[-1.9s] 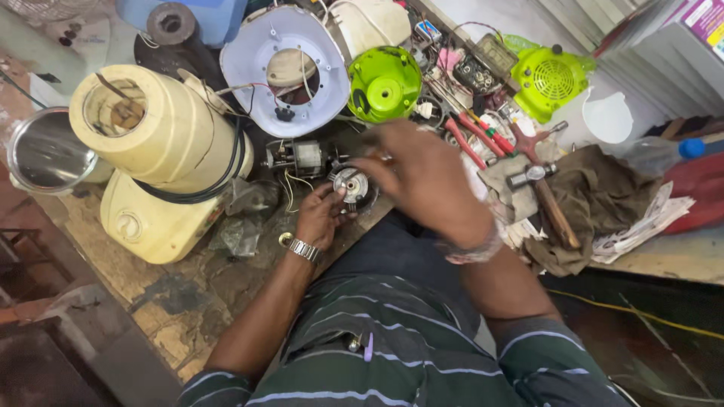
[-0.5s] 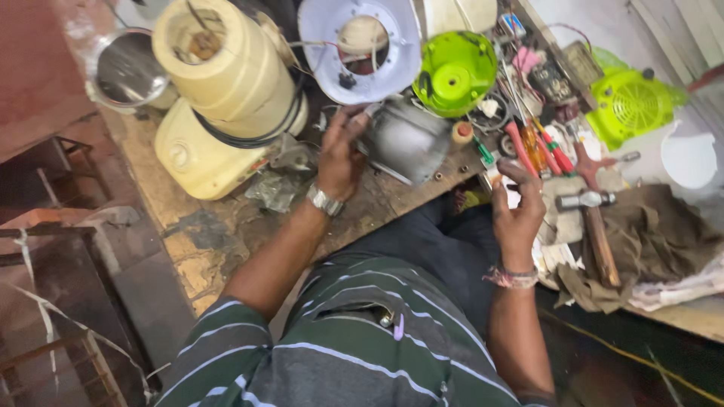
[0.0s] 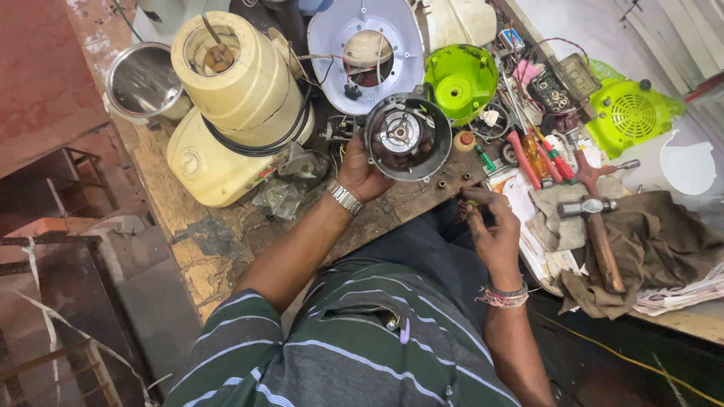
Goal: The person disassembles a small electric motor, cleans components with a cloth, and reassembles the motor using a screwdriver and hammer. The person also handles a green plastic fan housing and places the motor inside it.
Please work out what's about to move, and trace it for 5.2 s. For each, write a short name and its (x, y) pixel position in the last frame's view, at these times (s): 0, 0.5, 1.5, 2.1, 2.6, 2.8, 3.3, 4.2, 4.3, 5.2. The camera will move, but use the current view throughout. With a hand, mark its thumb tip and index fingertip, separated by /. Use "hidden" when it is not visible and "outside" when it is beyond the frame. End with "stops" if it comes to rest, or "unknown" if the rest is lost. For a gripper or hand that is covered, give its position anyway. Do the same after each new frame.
grey metal motor housing: (406, 137) (409, 126) (409, 149) (414, 159) (410, 165) (400, 142) (402, 139) (407, 184) (408, 182) (394, 180)
brown cloth rag: (647, 249) (647, 249) (647, 249) (647, 249) (671, 241) (646, 234) (644, 235) (644, 234) (644, 234) (512, 156)
left hand: (374, 113)/(413, 115) (375, 119)/(402, 122) (418, 173)/(400, 112) (419, 183)/(406, 160) (375, 145)/(373, 140) (355, 121)/(389, 117) (363, 117)/(399, 117) (403, 211)/(406, 165) (404, 212)/(407, 164) (382, 126)/(440, 118)
right hand: (470, 207)/(469, 194) (467, 210)/(463, 201) (469, 211)/(465, 203) (472, 214)/(466, 205) (621, 224)/(644, 219) (628, 243)/(657, 237) (622, 237)/(649, 249) (608, 227)/(634, 216) (610, 227)/(635, 217) unknown

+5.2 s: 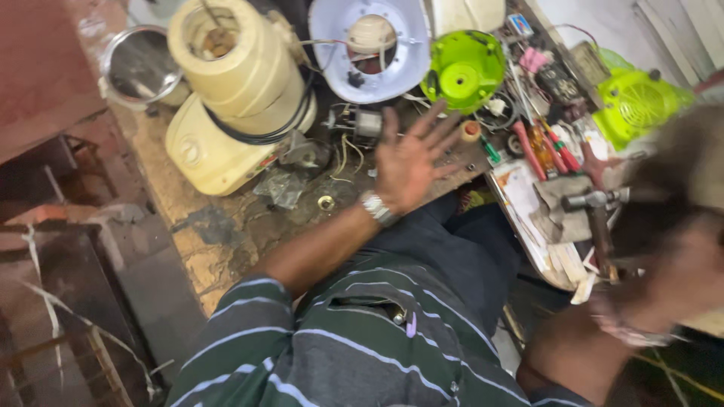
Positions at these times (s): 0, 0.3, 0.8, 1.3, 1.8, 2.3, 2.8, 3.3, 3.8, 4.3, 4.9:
brown cloth rag: (517, 144) (459, 108) (493, 119) (457, 100) (481, 94) (490, 98) (458, 88) (479, 153) (631, 224) (637, 236) (637, 236)
left hand: (386, 114)/(445, 107) (453, 145)/(483, 121) (494, 205)/(510, 142) (436, 85)/(445, 53) (477, 118)/(462, 77) (460, 119)/(477, 96) (434, 102)/(476, 114) (404, 119)/(480, 151) (378, 187)/(363, 151) (360, 240)/(345, 202) (360, 244)/(343, 200)

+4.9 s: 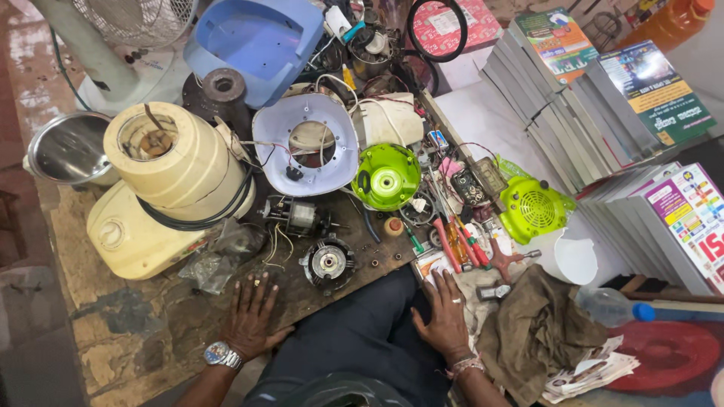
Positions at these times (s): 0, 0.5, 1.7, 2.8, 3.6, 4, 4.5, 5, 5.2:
small electric motor with wires: (295, 216) (295, 216) (295, 216) (300, 216) (288, 235) (279, 234) (275, 250) (274, 237) (264, 235)
left hand: (290, 330)/(275, 284) (291, 331)/(273, 285) (284, 258)/(243, 224) (288, 210)/(256, 190) (261, 223)/(288, 205) (243, 230)/(273, 215) (260, 235)/(279, 208) (240, 227)/(268, 208) (231, 227)/(257, 209)
right hand: (414, 310)/(426, 278) (414, 310)/(431, 278) (385, 296)/(397, 277) (339, 216)/(337, 207) (304, 259)/(321, 214) (313, 280)/(336, 234) (277, 279)/(269, 220) (325, 292)/(338, 224) (327, 284)/(337, 227)

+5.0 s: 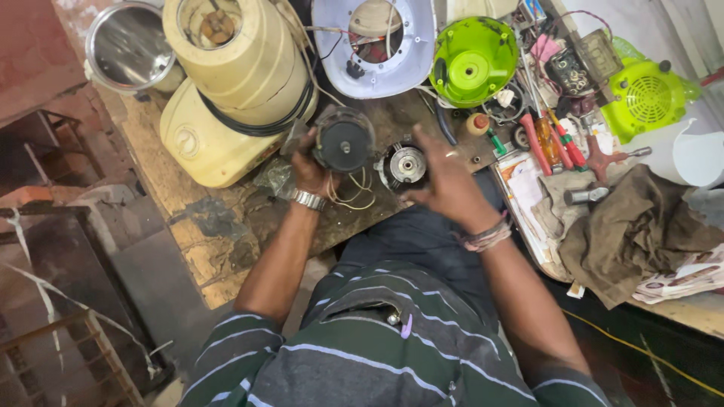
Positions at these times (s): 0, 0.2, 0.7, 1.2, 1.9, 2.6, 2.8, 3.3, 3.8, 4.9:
grey metal motor housing: (404, 166) (403, 168) (464, 166) (415, 171) (407, 166) (404, 161) (402, 150) (423, 125) (425, 119) (396, 124)
small electric motor with wires: (344, 141) (334, 139) (370, 140) (385, 152) (382, 152) (381, 151) (380, 147) (396, 142) (400, 135) (400, 151)
left hand: (310, 130)/(334, 109) (301, 130)/(324, 110) (337, 126)/(360, 112) (366, 137)/(385, 113) (360, 135)/(380, 111) (356, 130)/(380, 110) (359, 127)/(384, 117) (379, 117)/(404, 119) (380, 109)/(390, 118) (404, 163)/(387, 81)
right hand: (405, 196)/(422, 121) (405, 189)/(417, 126) (477, 218)/(605, 131) (415, 207)/(465, 125) (409, 202)/(457, 127) (407, 196)/(444, 123) (411, 184)/(427, 114) (432, 148)/(440, 91) (430, 137)/(440, 88) (391, 169)/(412, 143)

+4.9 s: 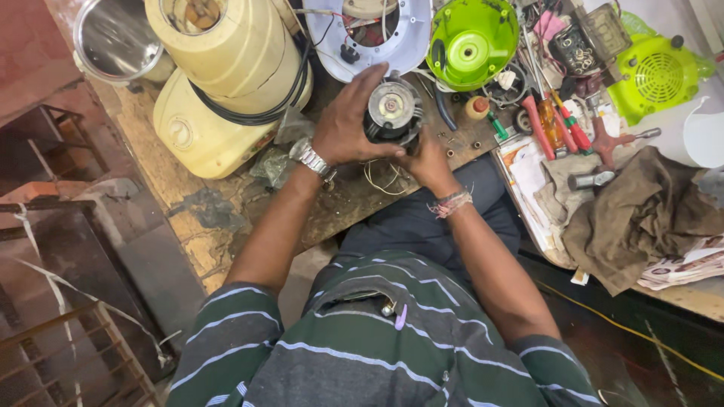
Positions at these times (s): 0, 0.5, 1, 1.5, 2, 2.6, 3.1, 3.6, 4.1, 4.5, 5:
small electric motor with wires: (398, 138) (397, 131) (392, 131) (398, 134) (397, 125) (405, 129) (397, 124) (390, 126) (388, 125) (393, 127) (396, 128)
brown cloth rag: (638, 218) (638, 218) (638, 218) (638, 218) (638, 218) (638, 218) (638, 218) (638, 218) (668, 207) (661, 210) (650, 217)
left hand: (401, 150)/(381, 64) (410, 124)/(373, 65) (407, 123)/(363, 67) (405, 151)/(378, 61) (414, 133)/(383, 65) (418, 136)/(387, 67) (414, 136)/(383, 63) (410, 141)/(375, 66) stops
right hand: (389, 157)/(411, 130) (380, 144)/(404, 112) (379, 144)/(403, 108) (382, 159)/(399, 118) (376, 139)/(409, 104) (386, 152)/(413, 109) (412, 140)/(419, 80) (525, 140)/(534, 129) (582, 222)/(613, 215) (580, 201)/(590, 196) (568, 195)/(571, 186)

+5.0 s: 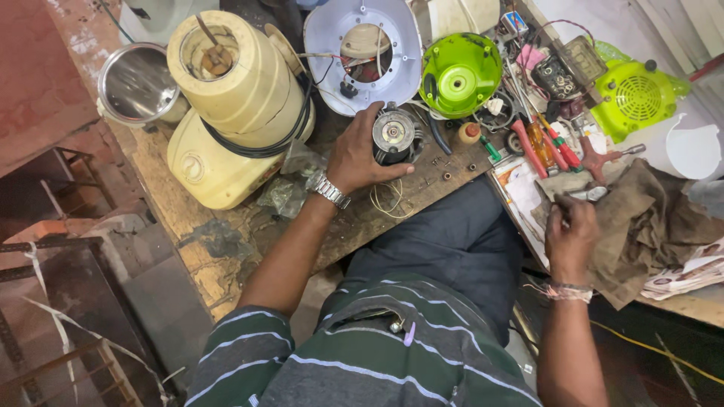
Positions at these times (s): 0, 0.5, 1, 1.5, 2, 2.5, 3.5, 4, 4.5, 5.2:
brown cloth rag: (645, 228) (673, 222) (618, 225) stops
ball-peen hammer with wooden handle: (585, 198) (597, 200) (681, 180) (442, 90) (466, 88) (445, 92) (444, 205) (418, 209) (418, 209) (478, 165)
left hand: (411, 169)/(377, 100) (406, 165)/(373, 98) (404, 165)/(369, 98) (408, 167)/(375, 99) (405, 165)/(369, 102) (390, 178)/(377, 100) (387, 172)/(374, 101) (391, 178)/(376, 104) (393, 173)/(371, 102) (397, 173)/(368, 102)
right hand: (564, 211)/(566, 202) (586, 211)/(608, 213) (664, 170)/(686, 163) (444, 98)/(445, 74) (439, 103)/(447, 78) (432, 105)/(444, 84) (441, 220)/(445, 199) (384, 185)/(401, 142) (383, 182)/(402, 136) (497, 209)/(503, 177)

